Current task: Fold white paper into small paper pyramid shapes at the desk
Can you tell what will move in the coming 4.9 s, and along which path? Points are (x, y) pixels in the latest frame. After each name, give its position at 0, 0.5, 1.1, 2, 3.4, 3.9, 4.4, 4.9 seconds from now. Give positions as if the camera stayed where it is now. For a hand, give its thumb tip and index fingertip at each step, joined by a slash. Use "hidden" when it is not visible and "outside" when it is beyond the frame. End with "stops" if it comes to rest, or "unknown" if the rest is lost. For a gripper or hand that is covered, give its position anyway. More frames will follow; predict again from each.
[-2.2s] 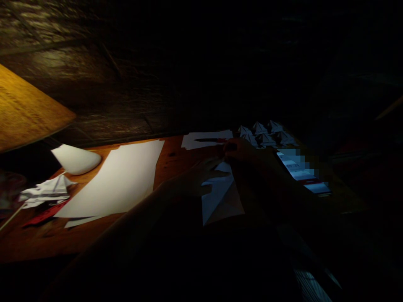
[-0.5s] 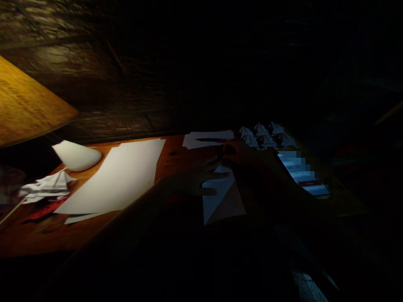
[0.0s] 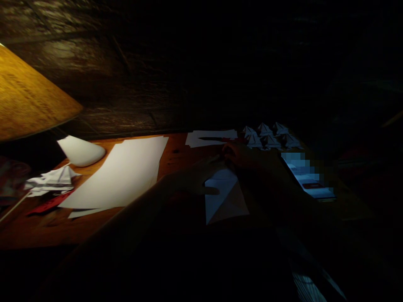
left hand: (216, 194)/(230, 165) (216, 180)/(228, 170) (222, 168)/(226, 168) (214, 180)/(225, 169) (210, 188)/(226, 169) (213, 179)/(226, 170) (217, 175)/(225, 169) (217, 175)/(224, 168)
right hand: (226, 156)/(222, 152) (229, 173)/(220, 156) (232, 176)/(219, 154) (231, 177)/(219, 153) (231, 177)/(219, 153) (231, 177)/(219, 153) (231, 178)/(219, 153) (230, 169)/(219, 154)

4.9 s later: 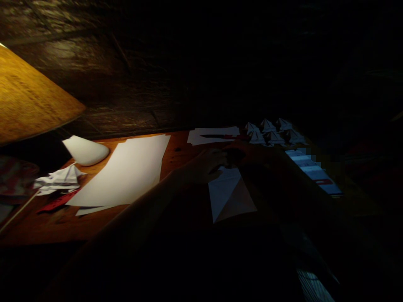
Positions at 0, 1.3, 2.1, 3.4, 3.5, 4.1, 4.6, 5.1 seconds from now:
left hand: (220, 172)/(227, 165) (220, 173)/(226, 169) (220, 176)/(225, 173) (214, 178)/(215, 170) (214, 178)/(217, 166) (222, 178)/(225, 177) (219, 177)/(229, 168) (219, 177)/(229, 170)
right hand: (233, 166)/(221, 151) (228, 152)/(226, 146) (227, 150)/(226, 144) (229, 146)/(226, 143) (229, 146)/(226, 143) (229, 149)/(225, 144) (229, 149)/(225, 145) (227, 155)/(225, 146)

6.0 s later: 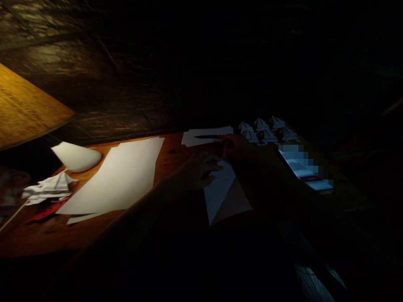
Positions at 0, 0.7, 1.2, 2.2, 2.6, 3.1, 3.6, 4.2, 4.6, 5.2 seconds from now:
left hand: (214, 178)/(223, 170) (213, 173)/(217, 174) (214, 171)/(224, 160) (210, 174)/(211, 171) (205, 177)/(204, 178) (204, 174)/(207, 177) (211, 180)/(214, 177) (212, 180)/(218, 176) (213, 180)/(219, 176) (218, 183)/(218, 167)

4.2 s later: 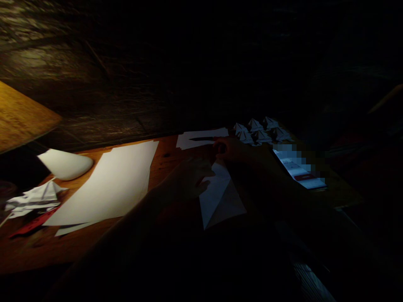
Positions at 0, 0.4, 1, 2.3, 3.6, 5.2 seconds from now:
creased white origami paper: (220, 194) (219, 193) (219, 189) (210, 167) (210, 169) (194, 166)
left hand: (208, 183)/(214, 178) (209, 182)/(215, 178) (214, 185)/(214, 169) (197, 154)/(196, 149) (200, 151)/(199, 153) (190, 143)/(193, 140)
right hand: (218, 156)/(214, 148) (221, 151)/(216, 147) (222, 148)/(217, 146) (210, 153)/(208, 152) (205, 157)/(208, 151) (206, 163)/(201, 158)

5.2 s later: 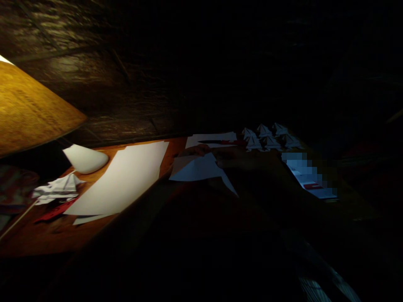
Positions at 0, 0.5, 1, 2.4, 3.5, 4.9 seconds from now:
creased white origami paper: (203, 168) (215, 149) (211, 155) (209, 166) (209, 165) (218, 172)
left hand: (199, 145)/(202, 142) (203, 144)/(209, 147) (206, 154)/(206, 151) (201, 155)/(203, 156) (208, 153)/(208, 155) (210, 157)/(208, 163)
right hand: (215, 165)/(210, 160) (221, 140)/(222, 143) (216, 150)/(218, 153) (224, 150)/(223, 152) (212, 155)/(217, 154) (215, 149)/(223, 155)

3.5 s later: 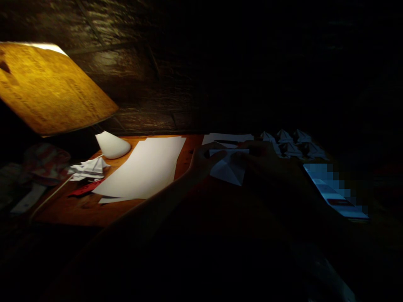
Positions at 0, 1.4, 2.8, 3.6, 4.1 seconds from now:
creased white origami paper: (229, 164) (236, 172) (245, 172) (240, 165) (240, 164)
left hand: (228, 152)/(227, 154) (230, 157)/(226, 162) (228, 163)/(219, 167) (222, 152)/(217, 157) (222, 151)/(217, 156)
right hand: (234, 155)/(237, 154) (236, 149)/(243, 156) (242, 151)/(246, 154) (244, 142)/(255, 150) (246, 143)/(256, 151)

